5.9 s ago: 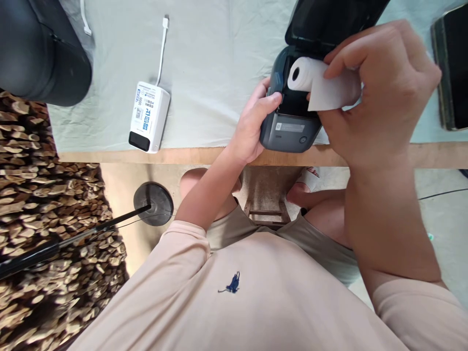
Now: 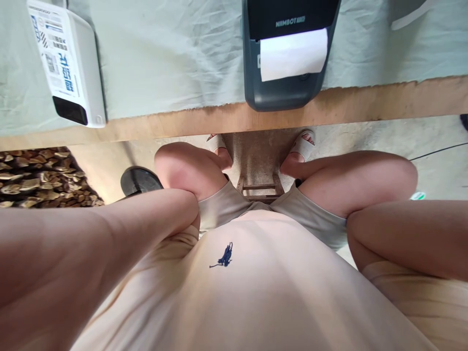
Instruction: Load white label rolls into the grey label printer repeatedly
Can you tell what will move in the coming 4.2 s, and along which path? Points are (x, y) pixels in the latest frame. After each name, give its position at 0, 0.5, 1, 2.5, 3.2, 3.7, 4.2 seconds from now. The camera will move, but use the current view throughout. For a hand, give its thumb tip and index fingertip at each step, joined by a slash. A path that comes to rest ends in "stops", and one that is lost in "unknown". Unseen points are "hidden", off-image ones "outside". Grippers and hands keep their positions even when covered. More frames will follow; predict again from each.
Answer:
grey label printer: (287, 44) (285, 43) (284, 43) (297, 25) (291, 39) (280, 16) (277, 9)
white label roll with narrow core: (292, 55) (286, 72) (265, 94) (301, 12) (305, 29) outside hidden

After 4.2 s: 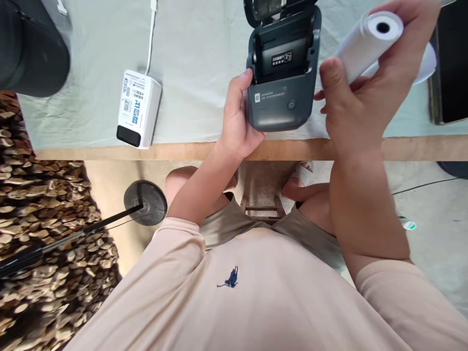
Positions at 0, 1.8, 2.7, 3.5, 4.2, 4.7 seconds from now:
grey label printer: (282, 74) (303, 80) (285, 73) (300, 77) (293, 80) (289, 72)
white label roll with wide core: (425, 63) hidden (287, 74) (298, 111) (283, 118) (284, 113)
left hand: (251, 74)/(284, 73) (277, 83)/(298, 76) (267, 75)/(286, 68) (278, 106)/(280, 76) (274, 83)/(287, 72) (249, 89)/(265, 89)

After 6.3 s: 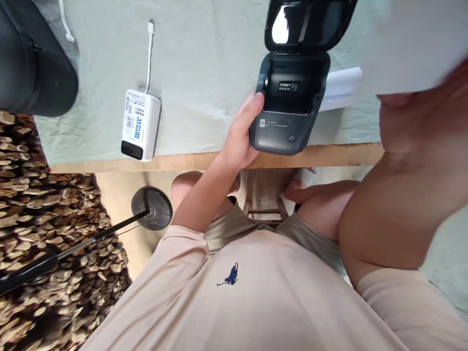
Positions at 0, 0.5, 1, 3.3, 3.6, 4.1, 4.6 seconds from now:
white label roll with narrow core: (341, 87) (341, 87) (341, 87) hidden (387, 39) (390, 40) (355, 46)
left hand: (263, 97)/(287, 90) (264, 93)/(293, 86) (263, 94)/(294, 85) (254, 92)/(289, 85) (256, 93)/(286, 83) (260, 91)/(290, 81) (271, 100)/(288, 81)

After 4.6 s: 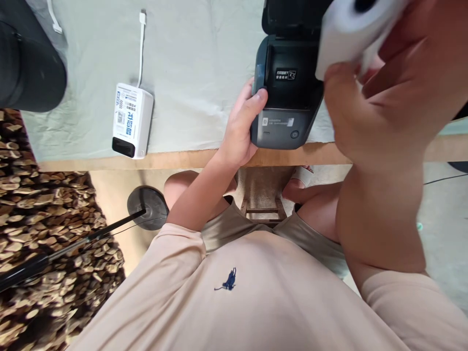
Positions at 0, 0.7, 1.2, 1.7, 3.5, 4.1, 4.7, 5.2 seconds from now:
grey label printer: (287, 91) (287, 91) (295, 95) (289, 84) (302, 100) (297, 101) (282, 88) (280, 99)
white label roll with narrow core: (355, 29) (289, 92) (296, 105) (286, 110) (304, 100) (303, 106) (385, 48) (343, 83)
left hand: (266, 93)/(284, 73) (254, 82)/(282, 80) (281, 123)/(282, 85) (276, 116)/(270, 90) (275, 96)/(291, 86) (280, 105)/(289, 86) (250, 84)/(281, 81) (253, 90)/(290, 88)
right hand: (342, 77)/outside (295, 116)/(286, 102) (351, 61)/outside (316, 93)/(323, 49) unknown

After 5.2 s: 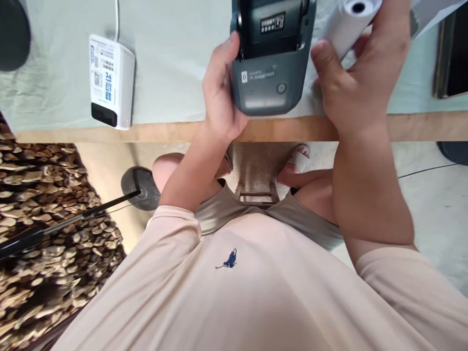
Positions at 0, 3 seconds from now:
white label roll with wide core: (431, 14) (332, 15)
left hand: (241, 34)/(284, 30) (258, 48)/(280, 30)

